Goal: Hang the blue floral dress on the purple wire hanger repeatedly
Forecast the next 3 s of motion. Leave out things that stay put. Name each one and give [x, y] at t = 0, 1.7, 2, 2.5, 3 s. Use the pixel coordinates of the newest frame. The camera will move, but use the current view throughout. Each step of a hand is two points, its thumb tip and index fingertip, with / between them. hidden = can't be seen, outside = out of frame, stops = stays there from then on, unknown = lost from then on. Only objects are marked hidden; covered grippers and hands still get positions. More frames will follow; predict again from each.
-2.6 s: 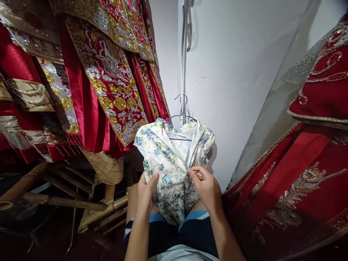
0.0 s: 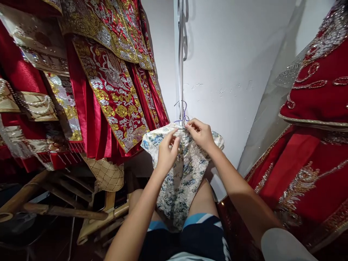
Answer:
blue floral dress: [181, 170] [182, 197] [192, 198] [179, 179] [189, 181]
left hand: [179, 139]/[181, 133] [191, 182]/[195, 185] [181, 170]/[185, 177] [167, 186]/[157, 190] [183, 171]/[179, 159]
right hand: [186, 126]/[187, 130] [182, 171]/[177, 166] [191, 178]/[189, 178] [188, 138]/[184, 136] [196, 145]/[198, 149]

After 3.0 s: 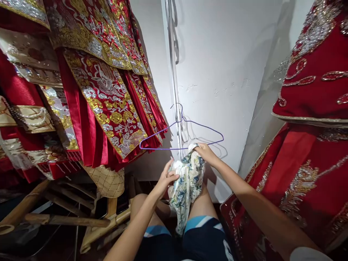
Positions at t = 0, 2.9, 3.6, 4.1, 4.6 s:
blue floral dress: [186, 183] hidden hidden [173, 168] [174, 169]
purple wire hanger: [182, 134] hidden hidden [171, 129] [171, 129]
right hand: [193, 146]/[195, 150] [199, 193]/[185, 151] [192, 175]/[187, 179] [180, 180]/[186, 190] [185, 177]/[184, 189]

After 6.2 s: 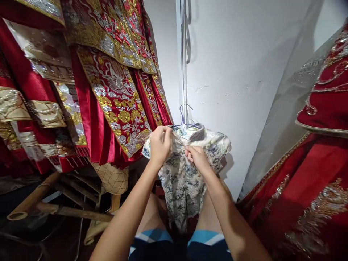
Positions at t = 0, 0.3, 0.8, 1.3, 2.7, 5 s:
blue floral dress: [184, 170] [179, 170] [194, 170] [189, 204] [177, 179] [136, 206]
left hand: [168, 131]/[170, 135] [135, 141]/[137, 143] [165, 172]/[166, 173] [189, 176]/[189, 164] [151, 156]/[149, 158] unknown
right hand: [186, 147]/[187, 157] [181, 168]/[182, 178] [190, 190]/[196, 205] unknown

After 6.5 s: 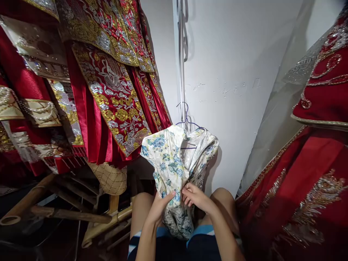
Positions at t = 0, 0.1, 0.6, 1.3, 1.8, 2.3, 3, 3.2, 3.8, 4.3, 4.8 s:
blue floral dress: [178, 170] [178, 170] [178, 173] [193, 163] [190, 163] [190, 170] [186, 167] [191, 176] [188, 212] [189, 201] [175, 182]
left hand: [176, 190]/[171, 177] [175, 191]/[171, 178] [171, 191]/[167, 181] [191, 192]/[193, 193] [193, 196]/[193, 200] [189, 136]/[191, 135] [155, 162]/[155, 157] [161, 175]/[162, 172] [204, 187]/[210, 187] [176, 184]/[182, 185] [154, 171]/[148, 176]
right hand: [180, 187]/[184, 192] [181, 186]/[184, 192] [187, 179]/[189, 192] [187, 178]/[184, 188] [187, 129]/[184, 134] [190, 135]/[192, 143] [191, 173]/[192, 182] [197, 182]/[201, 193] unknown

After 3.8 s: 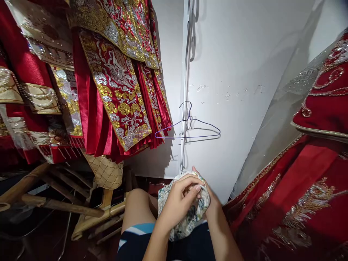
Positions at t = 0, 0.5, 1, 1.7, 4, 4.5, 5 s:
blue floral dress: [184, 210] [185, 199] [171, 180] [175, 176] hidden hidden [172, 171]
left hand: [201, 187]/[207, 187] [173, 182]/[178, 184] [152, 168]/[146, 173] [158, 127]/[161, 129] unknown

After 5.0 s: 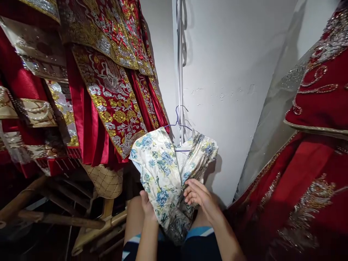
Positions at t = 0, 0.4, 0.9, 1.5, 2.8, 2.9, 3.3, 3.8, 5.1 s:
blue floral dress: [171, 176] [173, 171] [171, 174] [180, 170] [177, 163] [178, 164] [188, 175] [185, 212] [176, 186]
left hand: [165, 185]/[172, 179] [172, 189]/[171, 187] [155, 186]/[147, 179] [187, 196]/[186, 200] unknown
right hand: [189, 181]/[187, 187] [182, 186]/[183, 197] [184, 189]/[183, 198] [183, 165]/[182, 169] [183, 169]/[182, 175] [182, 171]/[181, 177] [192, 191]/[194, 201] [184, 181]/[175, 184] [200, 155]/[204, 158]

